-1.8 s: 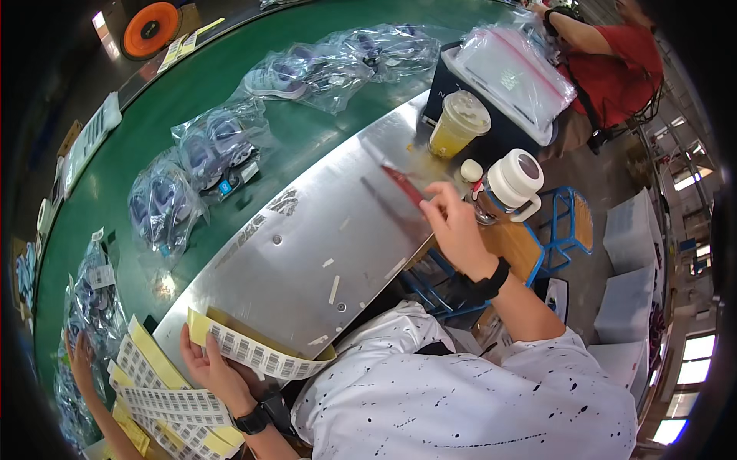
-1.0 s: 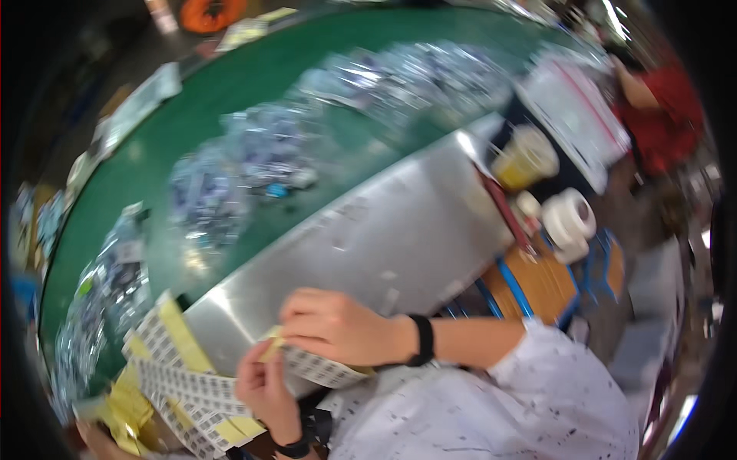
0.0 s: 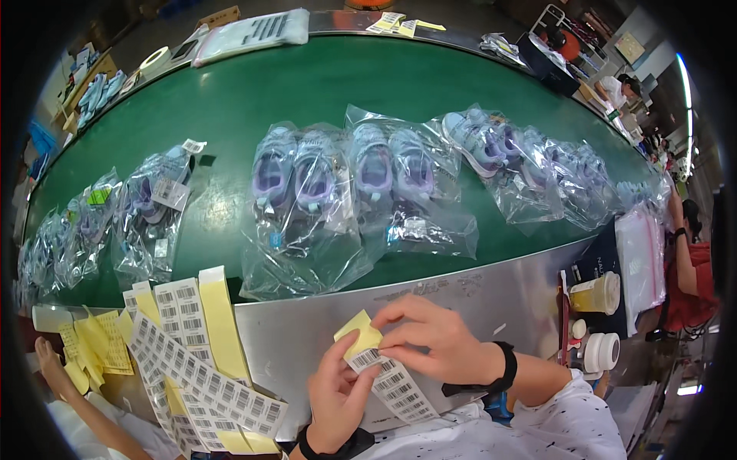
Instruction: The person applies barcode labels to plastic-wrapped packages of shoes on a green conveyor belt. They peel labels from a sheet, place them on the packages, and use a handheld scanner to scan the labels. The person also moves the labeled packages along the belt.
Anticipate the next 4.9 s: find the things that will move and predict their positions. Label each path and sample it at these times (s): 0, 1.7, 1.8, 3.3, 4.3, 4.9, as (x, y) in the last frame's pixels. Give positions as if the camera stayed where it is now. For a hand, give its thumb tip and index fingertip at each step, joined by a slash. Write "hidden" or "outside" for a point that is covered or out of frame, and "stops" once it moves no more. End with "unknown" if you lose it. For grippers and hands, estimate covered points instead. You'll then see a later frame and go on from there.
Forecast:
yellow strip of barcode labels: (386, 374) (392, 363) (388, 364) (389, 354) (349, 384) (334, 388)
bagged pair of blue shoes: (297, 190) (297, 190) (297, 190) (216, 179) (205, 180) (205, 180)
left hand: (376, 367)/(354, 330) (377, 351)/(356, 318) (375, 352)/(353, 319) (373, 343)/(351, 314) (331, 352)/(320, 336) (280, 346)/(280, 333)
right hand: (390, 354)/(388, 342) (426, 105)/(433, 95) (400, 104)/(405, 97) (232, 130)/(235, 132) (324, 319)/(314, 307) (330, 354)/(344, 347)

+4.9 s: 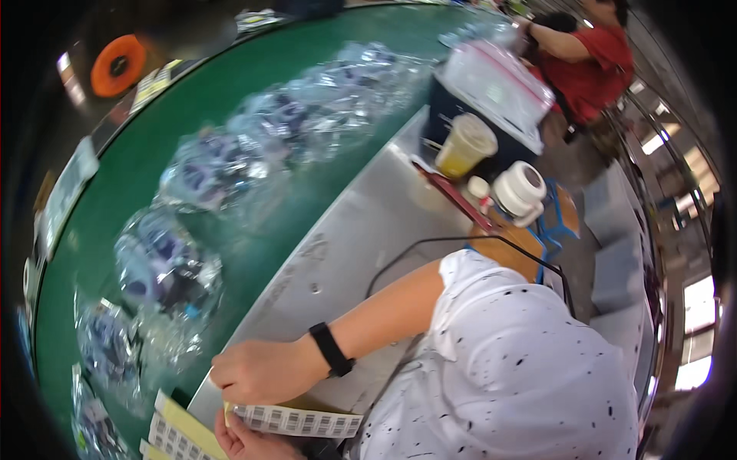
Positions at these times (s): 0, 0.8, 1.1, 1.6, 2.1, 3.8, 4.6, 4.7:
yellow strip of barcode labels: (282, 421) (296, 395) (291, 393) (276, 408) (298, 400) (278, 375) (282, 384) (283, 393)
bagged pair of blue shoes: (106, 339) (106, 339) (106, 339) (106, 339) (106, 339) (101, 388) (76, 415) (76, 415)
bagged pair of blue shoes: (210, 172) (210, 172) (210, 172) (210, 172) (210, 172) (210, 172) (152, 256) (128, 290)
left hand: (227, 418)/(222, 409) (257, 384)/(250, 378) (263, 380)/(255, 370) (249, 395)/(242, 386) (251, 394)/(224, 383) (289, 379)/(258, 368) (274, 385)/(256, 375) (271, 389)/(257, 379)
right hand: (248, 403)/(250, 391) (273, 370)/(256, 367) (273, 370)/(257, 368) (257, 380)/(245, 378) (257, 391)/(250, 383) (71, 295)/(74, 292) (168, 240)/(153, 216) (157, 271)/(135, 245)

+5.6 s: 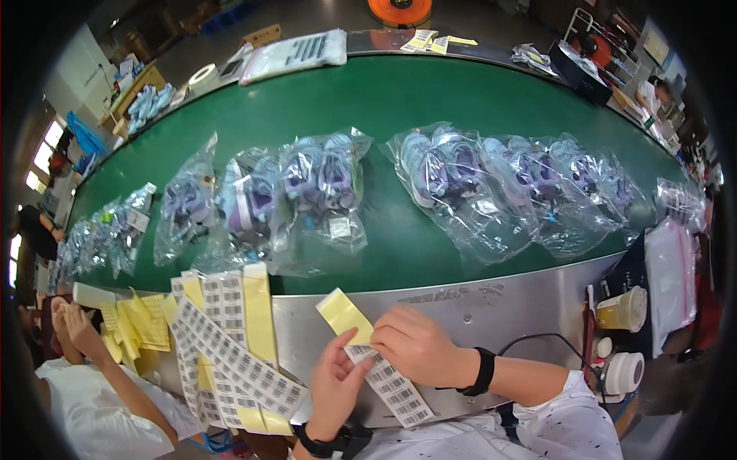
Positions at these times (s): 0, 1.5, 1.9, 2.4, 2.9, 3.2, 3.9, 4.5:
yellow strip of barcode labels: (374, 362) (363, 350) (370, 349) (361, 364) (360, 369) (358, 363) (353, 344) (354, 344)
bagged pair of blue shoes: (447, 178) (447, 178) (374, 183) (336, 207) (336, 207) (336, 207) (324, 198) (325, 196)
white barcode label: (362, 351) (306, 139) stops
white barcode label: hidden hidden hidden hidden hidden (353, 350) (389, 138) (388, 144)
left hand: (369, 363)/(353, 330) (360, 364)/(341, 333) (356, 350)/(344, 326) (342, 356)/(338, 338) (349, 360)/(350, 342) (352, 361)/(344, 333) (349, 349)/(334, 324) (349, 352)/(335, 328)
right hand: (381, 351)/(382, 346) (384, 125)/(392, 96) (391, 198)/(405, 164) (366, 351)/(364, 342) (369, 351)/(366, 346) (368, 346)/(371, 342) (372, 159)/(394, 145) (398, 144)/(399, 144)

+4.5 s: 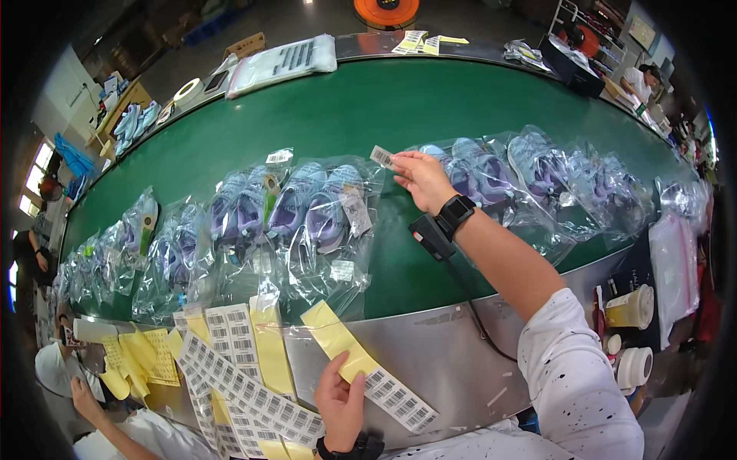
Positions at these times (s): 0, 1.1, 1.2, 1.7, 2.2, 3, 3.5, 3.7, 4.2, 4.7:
yellow strip of barcode labels: (366, 368) (366, 369) (366, 369) (369, 366) (372, 387) (381, 379) (368, 369) (370, 362) (357, 356) (358, 362)
bagged pair of blue shoes: (322, 219) (302, 222) (301, 223) (234, 229) stops
bagged pair of blue shoes: (474, 178) (474, 178) (474, 178) (437, 190) (330, 191) (330, 191) (330, 191) (330, 191) (330, 191) (309, 202)
white barcode label: (383, 158) (354, 168) (356, 167) (357, 164) hidden hidden hidden hidden hidden hidden
white barcode label: hidden hidden hidden hidden hidden hidden hidden (373, 375) (388, 142) (355, 153)
left hand: (362, 376)/(345, 354) (362, 374)/(348, 352) (362, 373)/(347, 351) (359, 371)/(341, 351) (351, 384)/(344, 368) (358, 369)/(355, 358) (365, 375)/(364, 363) (382, 378)/(371, 354) (364, 378)/(342, 351) (364, 388)/(349, 364)
right hand: (394, 157)/(395, 157) (359, 165)/(364, 165) (362, 166)/(367, 163) (458, 205)/(462, 178) (388, 376)/(385, 368) (408, 379)/(414, 375) (397, 374)/(394, 367) (399, 371)/(396, 365) (398, 137)/(397, 139) (362, 147)/(364, 151)

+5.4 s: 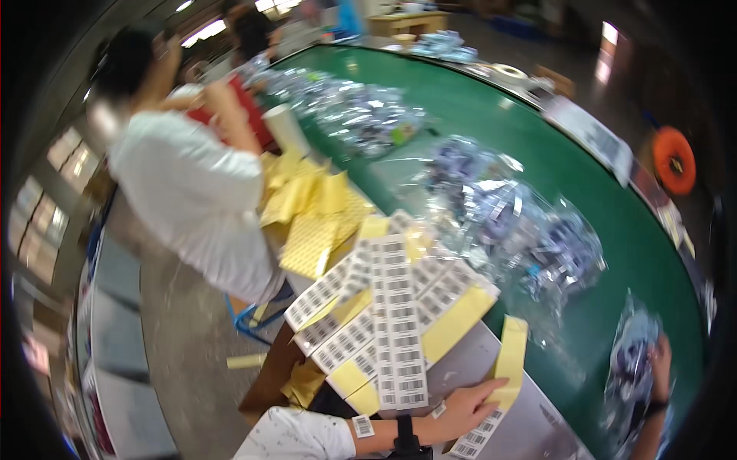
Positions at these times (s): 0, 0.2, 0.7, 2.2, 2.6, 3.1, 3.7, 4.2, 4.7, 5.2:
yellow strip of barcode labels: (500, 389) (496, 389) (485, 397) (478, 386) (476, 384) (499, 393) (538, 425) (526, 409) (509, 394) (515, 398)
bagged pair of blue shoes: (636, 356) (627, 333) (578, 314) (567, 292) stops
bagged pair of blue shoes: (655, 415) (655, 415) (655, 415) (655, 415) (655, 415) (619, 361) (614, 354) (614, 354) (584, 333) (593, 334)
white barcode label: hidden hidden hidden hidden hidden hidden (532, 436) (608, 387) (642, 354) (636, 341)
left hand: (491, 403)/(500, 375) (493, 402)/(503, 376) (481, 407)/(490, 397) (467, 414)/(477, 387) (465, 412)/(475, 382) (492, 416)/(501, 399) (530, 442)/(541, 427) (513, 436)/(524, 407) (496, 433)/(504, 408) (499, 434)/(509, 412)
right hand: (647, 347)/(652, 330) (635, 345)/(645, 328) (500, 420)/(511, 399) (606, 266)/(603, 269) (624, 286)/(636, 269) (635, 372)/(640, 368) (537, 455)/(538, 455) (602, 431)/(607, 429) (618, 367)/(635, 357) (639, 346)/(639, 347)

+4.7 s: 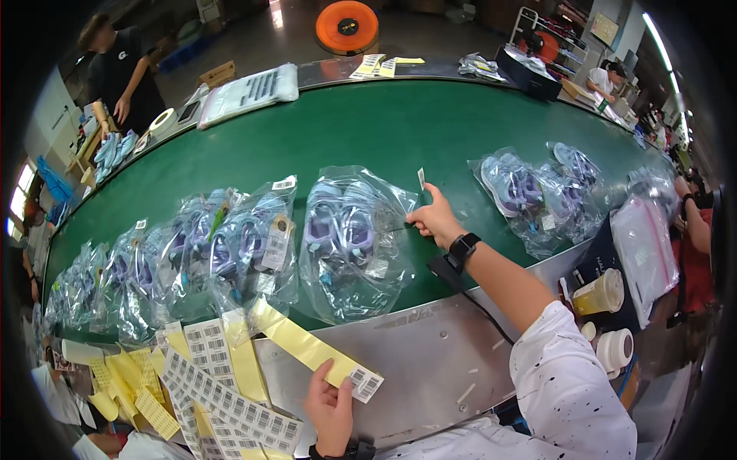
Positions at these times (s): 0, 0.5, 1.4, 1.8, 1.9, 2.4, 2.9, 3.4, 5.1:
yellow strip of barcode labels: (316, 353) (324, 350) (342, 338) (361, 351) (366, 351) (357, 342) (356, 343) (361, 339) (413, 329)
bagged pair of blue shoes: (346, 232) (342, 230) (368, 230) stops
bagged pair of blue shoes: (515, 192) (515, 192) (437, 201) (461, 208) (461, 208) (461, 208) (409, 208) (404, 207) (432, 209)
white barcode label: (421, 178) (400, 180) hidden hidden hidden hidden hidden hidden hidden
white barcode label: hidden hidden hidden hidden hidden hidden (476, 169) (447, 178) (470, 180)
left hand: (347, 383)/(329, 362) (351, 381)/(336, 360) (360, 375)/(354, 360) (364, 378)/(360, 368) (370, 377)/(366, 368) (380, 375)/(357, 351) (384, 373)/(357, 348) (388, 369)/(361, 344) (413, 360)/(408, 348)
right hand: (408, 213)/(421, 186) (408, 179)/(410, 179) (436, 213)/(438, 188) (393, 373)/(391, 363) (402, 372)/(401, 365) (478, 230)/(479, 213) (468, 186)/(480, 173) (457, 179)/(460, 178) (445, 348)/(451, 344)

